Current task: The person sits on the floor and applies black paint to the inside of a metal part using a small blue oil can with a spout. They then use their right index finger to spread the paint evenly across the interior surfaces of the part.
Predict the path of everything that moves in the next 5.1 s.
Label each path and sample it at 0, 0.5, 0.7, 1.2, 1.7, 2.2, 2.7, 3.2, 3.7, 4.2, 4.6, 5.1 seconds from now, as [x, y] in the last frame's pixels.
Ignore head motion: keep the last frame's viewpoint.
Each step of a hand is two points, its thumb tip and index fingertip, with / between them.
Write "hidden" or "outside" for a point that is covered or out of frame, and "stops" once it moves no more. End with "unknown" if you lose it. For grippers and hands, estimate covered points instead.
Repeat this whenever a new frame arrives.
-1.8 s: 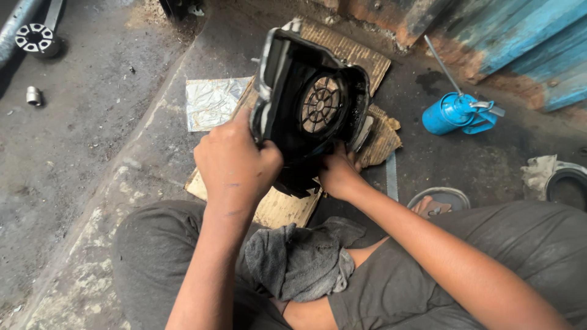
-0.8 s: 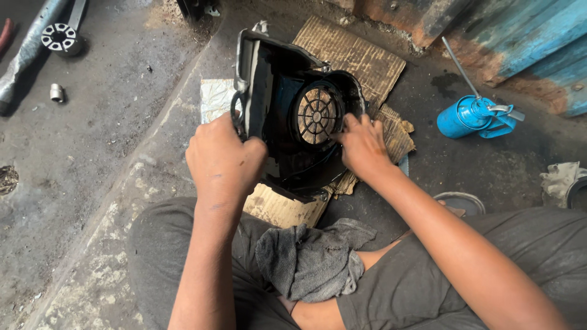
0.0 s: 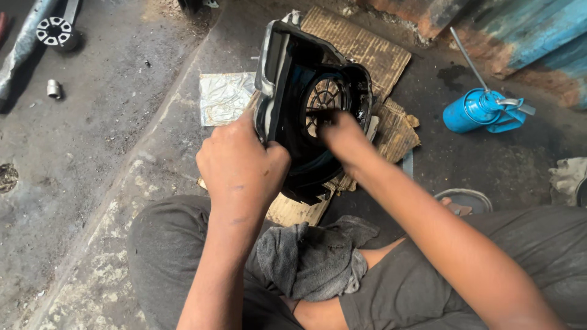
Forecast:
metal fan cover with round grille: [310, 108] [296, 95] [299, 94] [279, 111] [263, 134] [262, 135] [256, 132] [266, 118] [273, 111] stops
left hand: [264, 146]/[254, 128] [254, 134]/[246, 126] [251, 134]/[244, 125] [219, 139]/[215, 139] [193, 142]/[192, 146] [191, 143]/[192, 147] [189, 141]/[190, 142] [196, 114]/[191, 111] [214, 112]/[210, 106] [208, 115]/[200, 109] [206, 121]/[197, 115] [205, 119]/[196, 113]
right hand: [323, 132]/[317, 116] [328, 141]/[312, 122] [352, 125]/[345, 118] [315, 150]/[300, 137] [312, 135]/[292, 120] [300, 140]/[279, 129] [313, 120]/[279, 119] [349, 161]/[322, 144] [308, 125]/[309, 110] [347, 173]/[333, 162] [326, 183]/[314, 153] [328, 187]/[308, 158]

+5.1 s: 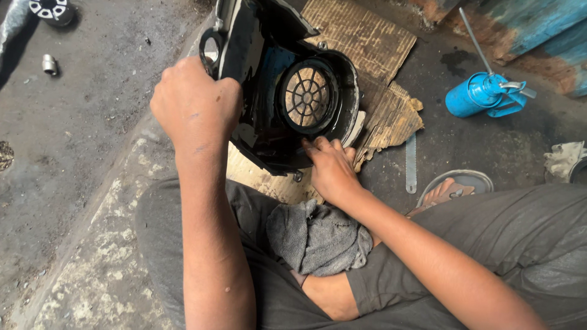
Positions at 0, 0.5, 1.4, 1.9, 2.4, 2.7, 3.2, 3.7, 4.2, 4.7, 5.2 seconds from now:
metal fan cover with round grille: [283, 85] [281, 88] [291, 83] [292, 86] [290, 81] stops
left hand: [213, 90]/[203, 85] [211, 93]/[201, 88] [223, 92]/[215, 85] [223, 93]/[214, 86] [223, 92]/[212, 85] [221, 89]/[210, 83] [222, 90]/[212, 84] [223, 91]/[212, 84] [223, 94]/[215, 88] [223, 94]/[213, 88] [222, 99]/[214, 94]
right hand: [330, 166]/[310, 138] [337, 158]/[315, 133] [351, 159]/[332, 124] [345, 167]/[329, 132] [344, 165]/[330, 134] [339, 145]/[335, 132] [332, 110]/[333, 72] [343, 116]/[343, 84] [343, 116]/[340, 87] [352, 114]/[342, 93] [353, 125]/[340, 106]

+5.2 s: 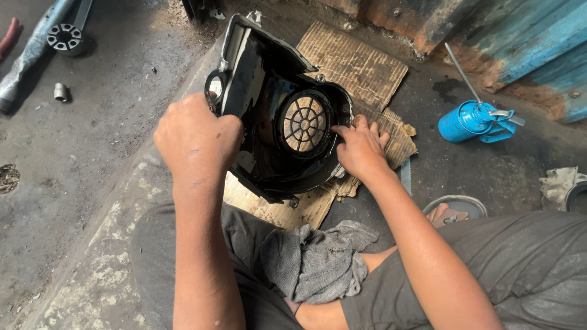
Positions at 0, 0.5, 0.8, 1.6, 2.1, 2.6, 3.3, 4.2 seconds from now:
right hand: [346, 151]/[334, 132] [299, 177]/[288, 163] [313, 138]/[303, 115] [325, 131]/[311, 112] [314, 152]/[296, 133] [324, 153]/[295, 145] [338, 148]/[294, 140] [318, 156]/[281, 145]

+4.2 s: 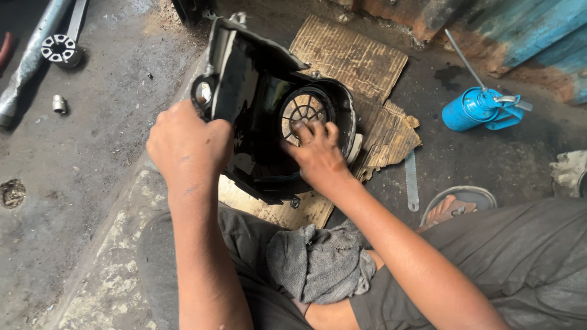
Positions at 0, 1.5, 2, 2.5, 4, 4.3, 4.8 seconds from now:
metal fan cover with round grille: [278, 110] [289, 25] [333, 19] [335, 57] [316, 39] [296, 37] [264, 38]
left hand: [209, 130]/[200, 124] [269, 127]/[267, 129] [275, 116]/[270, 109] [271, 134]/[259, 81] [271, 127]/[251, 83] [266, 124]/[247, 85] [251, 122]/[235, 87]
right hand: [318, 153]/[280, 144] [362, 92]/[407, 29] [384, 98]/[429, 33] [422, 90]/[493, 2] [344, 129]/[358, 82] [336, 135]/[338, 81] [338, 127]/[330, 81]

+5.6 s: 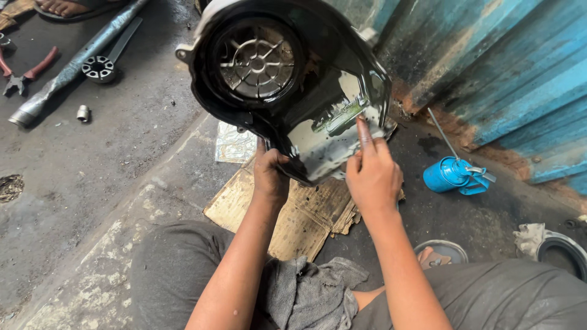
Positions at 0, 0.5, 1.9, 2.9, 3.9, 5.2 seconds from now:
metal fan cover with round grille: [293, 87] [292, 105] [315, 100] [322, 94] [338, 95] [331, 90]
left hand: [282, 158]/[274, 125] [299, 161]/[293, 152] [309, 168]/[291, 134] [295, 159]/[280, 126] [299, 162]/[285, 123] [303, 163]/[285, 131]
right hand: [357, 155]/[359, 117] [343, 146]/[348, 119] [352, 136]/[354, 95] [339, 177]/[330, 139] [351, 166]/[357, 123] [346, 175]/[342, 138]

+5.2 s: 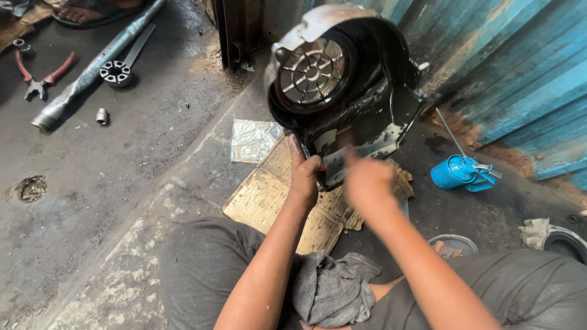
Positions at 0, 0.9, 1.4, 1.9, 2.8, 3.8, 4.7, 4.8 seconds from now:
metal fan cover with round grille: [344, 93] [330, 89] [325, 90] [331, 92] [339, 87] [370, 99] [372, 115] [372, 109]
left hand: [317, 161]/[299, 132] [313, 158]/[291, 131] [313, 159]/[289, 133] [311, 155]/[285, 129] [315, 156]/[296, 124] [326, 161]/[312, 121] [319, 156]/[300, 117] [319, 156]/[300, 116]
right hand: [357, 174]/[353, 139] [354, 164]/[352, 140] [360, 180]/[350, 147] [384, 167]/[380, 139] [375, 153]/[379, 112] [357, 98]/[359, 80] [398, 111]/[372, 89] [392, 120]/[371, 88]

